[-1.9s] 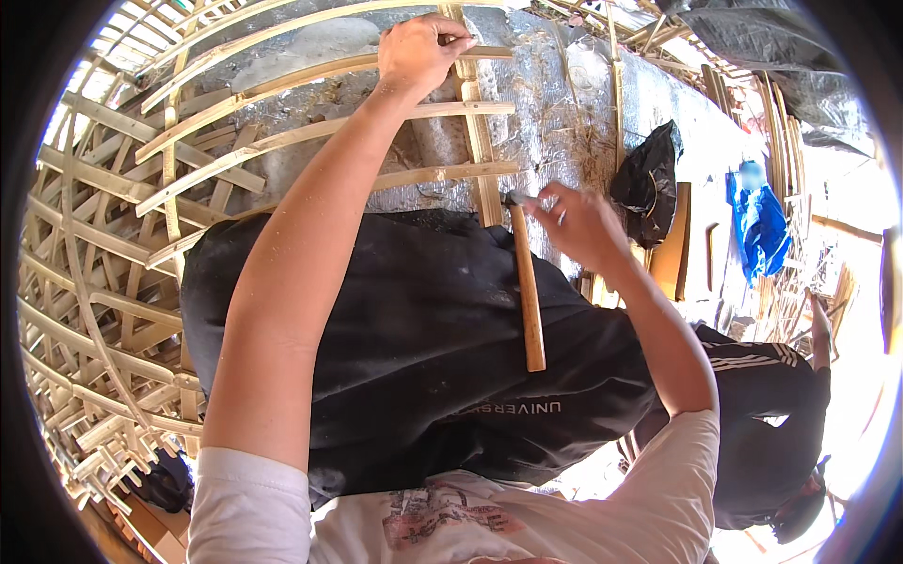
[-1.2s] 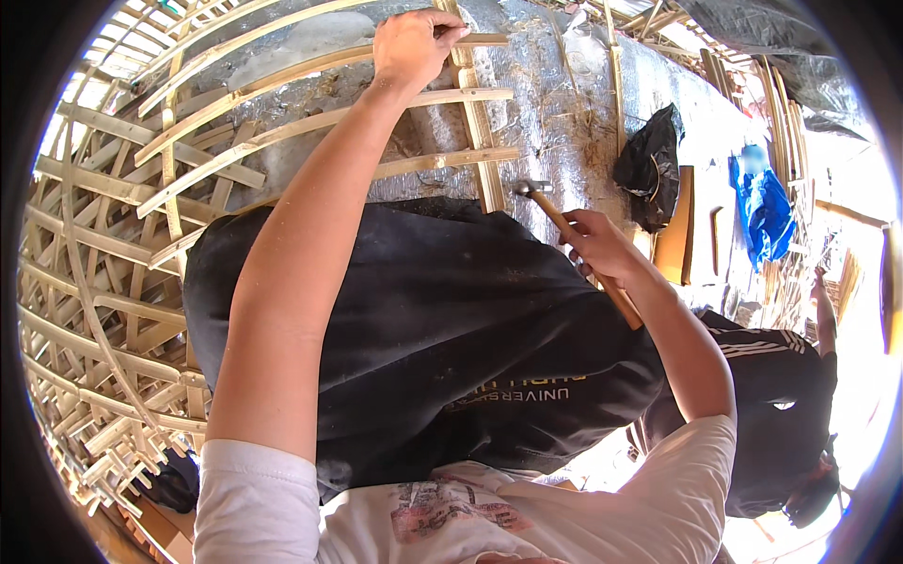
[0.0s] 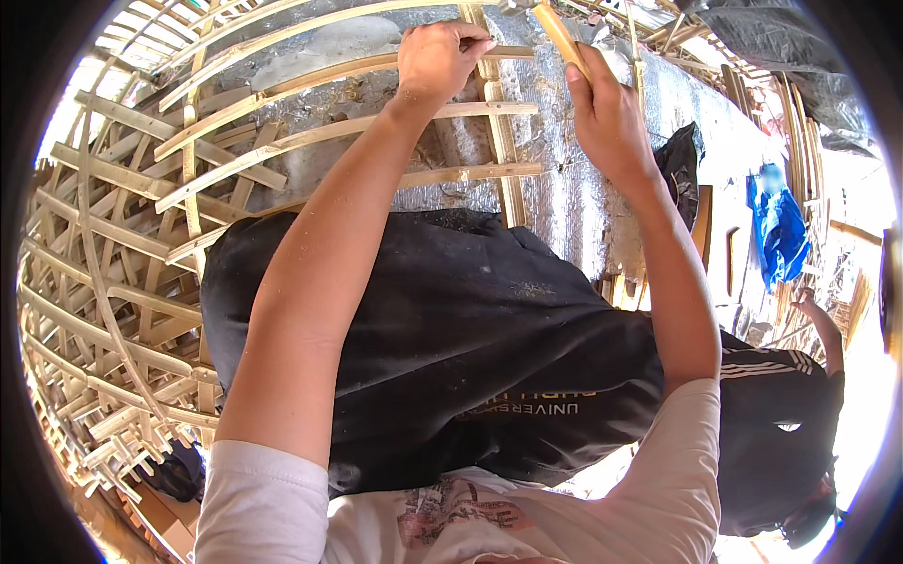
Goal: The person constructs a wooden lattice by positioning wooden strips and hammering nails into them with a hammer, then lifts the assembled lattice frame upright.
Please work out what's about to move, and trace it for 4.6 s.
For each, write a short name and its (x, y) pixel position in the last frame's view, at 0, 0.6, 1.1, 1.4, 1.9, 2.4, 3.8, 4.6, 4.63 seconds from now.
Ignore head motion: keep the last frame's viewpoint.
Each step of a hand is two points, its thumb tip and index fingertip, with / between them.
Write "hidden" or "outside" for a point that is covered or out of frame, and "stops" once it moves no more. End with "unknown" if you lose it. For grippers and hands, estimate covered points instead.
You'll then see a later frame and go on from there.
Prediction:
wooden-handled hammer: (578, 63) (568, 71) (561, 74) (570, 71) (559, 85) (566, 70) (562, 72) (572, 80) (571, 80)
right hand: (572, 70)/(576, 54) (561, 84)/(563, 68) (559, 92)/(563, 72) (568, 81)/(571, 61) (558, 98)/(560, 77) (562, 81)/(566, 60) (564, 82)/(565, 61) (571, 87)/(575, 73) (572, 88)/(576, 74)

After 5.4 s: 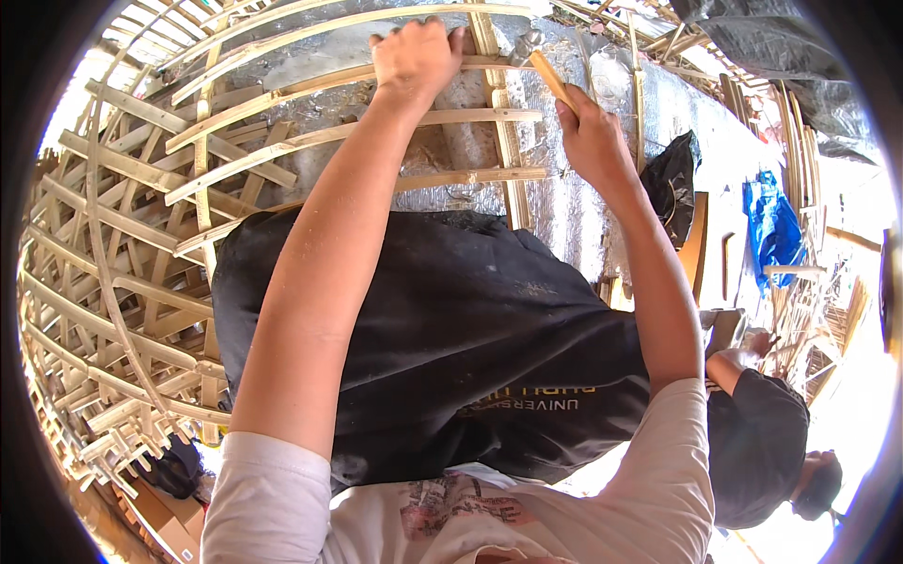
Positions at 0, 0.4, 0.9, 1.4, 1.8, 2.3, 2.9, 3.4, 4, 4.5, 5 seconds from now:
wooden-handled hammer: (564, 96) (564, 92) (563, 78) (571, 62) (570, 54) (611, 32) (556, 87) (593, 47) (557, 92) (617, 39) (552, 96)
left hand: (454, 36)/(435, 40) (439, 42)/(423, 59) (444, 47)/(433, 57) (455, 50)/(442, 64) (445, 42)/(435, 49) (446, 45)/(432, 49) (441, 53)/(423, 48) (447, 42)/(434, 48) (450, 42)/(433, 49) (455, 41)/(435, 46) (449, 45)/(434, 48)
right hand: (563, 105)/(565, 95) (566, 102)/(567, 91) (566, 86)/(566, 66) (576, 75)/(572, 67) (573, 63)/(571, 52) (606, 43)/(603, 35) (557, 92)/(558, 81) (590, 55)/(594, 55) (556, 94)/(567, 94) (599, 48)/(603, 44) (548, 106)/(556, 102)

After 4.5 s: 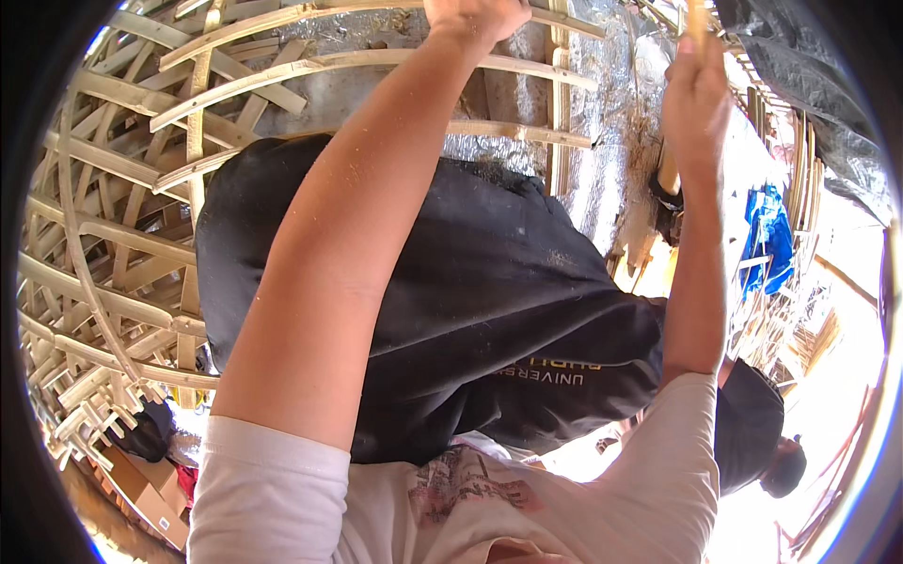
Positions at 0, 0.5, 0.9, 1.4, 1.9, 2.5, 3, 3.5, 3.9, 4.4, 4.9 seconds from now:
wooden-handled hammer: (694, 42) (607, 72) (628, 53) (621, 72) (641, 100) (682, 394) (664, 452) (660, 488) (668, 471) (673, 425) (679, 404)
left hand: outside outside outside outside outside/(485, 4) (382, 88)/(359, 76) (211, 327)/(211, 321) (151, 377)/(162, 370) (193, 349)/(194, 345) (193, 303)/(188, 298) (202, 233)/(181, 211)
right hand: (677, 46)/(676, 41) (602, 81)/(608, 80) (627, 59)/(628, 70) (616, 79)/(621, 80) (632, 100)/(637, 109) (715, 390)/(702, 385) (699, 454)/(692, 452) (693, 497)/(683, 497) (697, 477)/(698, 471) (701, 433)/(701, 415) (708, 414)/(705, 392)

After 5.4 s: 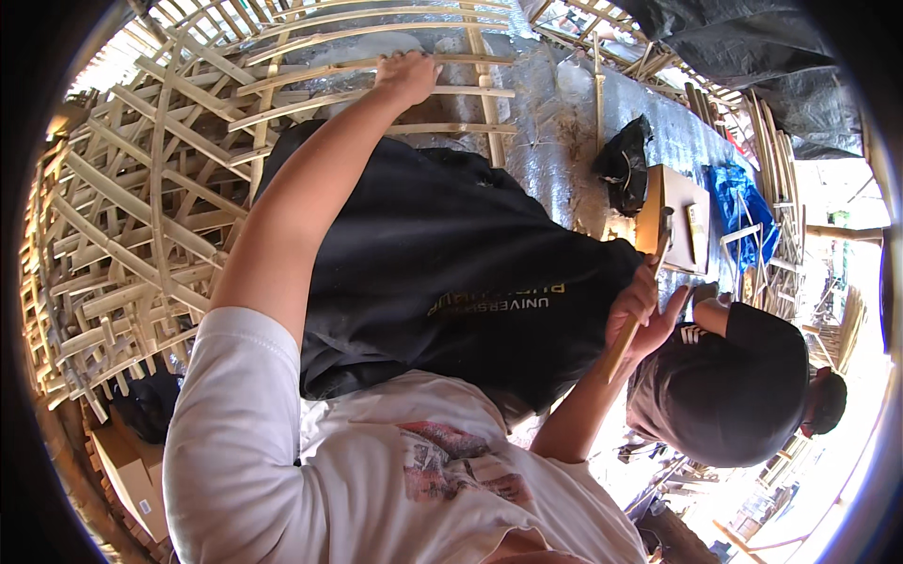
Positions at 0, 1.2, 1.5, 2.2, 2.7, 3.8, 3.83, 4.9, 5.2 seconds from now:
wooden-handled hammer: (643, 289) (626, 288) (626, 290) (595, 170) (570, 172) (563, 158) stops
bamboo lattice frame of parallel strips: (370, 65) (370, 65) (370, 65) (385, 63) (394, 64) (385, 76) (386, 75) (387, 87) (390, 90)
left hand: (440, 71)/(424, 69) (458, 55)/(446, 30) (460, 56)/(447, 30) (468, 83)/(443, 82) (458, 84)/(428, 103) (448, 94)/(424, 111) (447, 95)/(423, 111) (445, 117)/(422, 132) (445, 119)/(425, 125)
right hand: (689, 288)/(660, 259) (664, 288)/(634, 256) (661, 289)/(632, 258) (585, 158)/(579, 164) (565, 167)/(570, 166) (558, 156)/(564, 170) (558, 156)/(564, 169) (559, 153)/(564, 160) (561, 154)/(565, 158)

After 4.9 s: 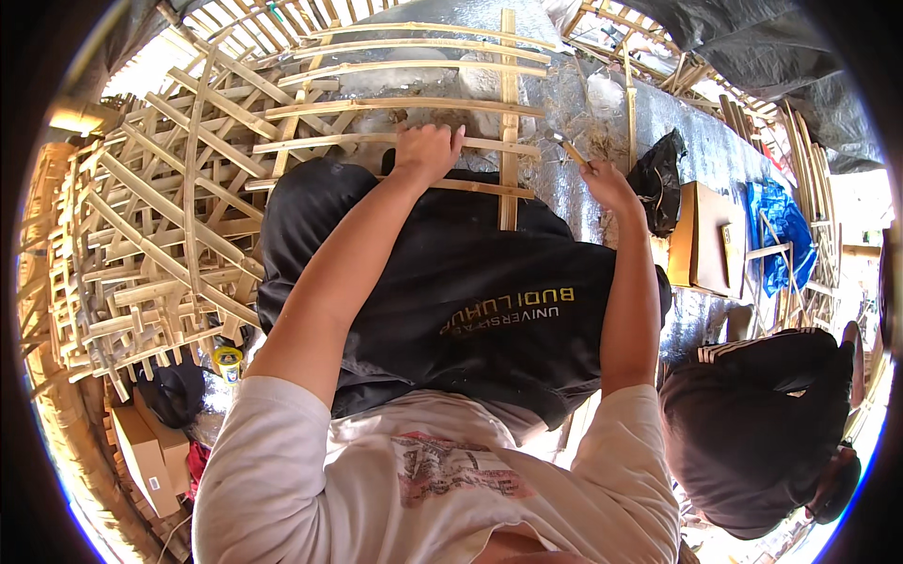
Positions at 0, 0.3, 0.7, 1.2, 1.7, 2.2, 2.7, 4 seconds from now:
left hand: (461, 131)/(441, 147) (462, 133)/(444, 139) (455, 133)/(440, 127) (457, 118)/(436, 111) (460, 126)/(444, 124) (461, 127)/(446, 122) (460, 127)/(443, 122) (482, 114)/(472, 94)
right hand: (581, 166)/(587, 173) (583, 167)/(588, 171) (575, 155)/(580, 154) (584, 162)/(589, 160) (580, 161)/(583, 156) (582, 162)/(587, 161) (579, 167)/(585, 165) (585, 166)/(591, 159)

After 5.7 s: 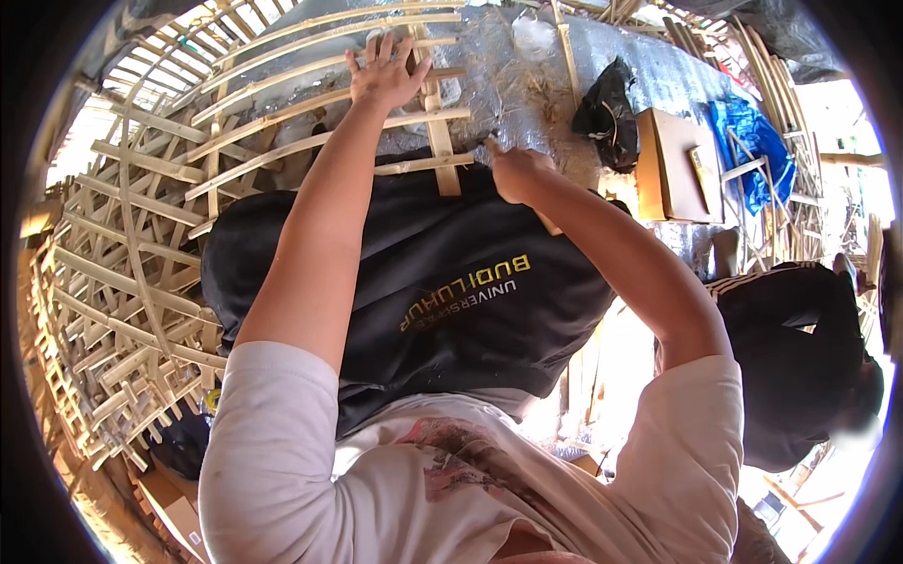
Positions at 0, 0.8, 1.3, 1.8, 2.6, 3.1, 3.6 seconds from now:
wooden-handled hammer: (519, 186) (504, 197) stops
right hand: (509, 177)/(502, 157) (550, 87)/(554, 84) (555, 91)/(553, 86) (574, 78)/(577, 81) (557, 47)/(561, 46) (443, 31)/(448, 29) (432, 32)/(436, 31)

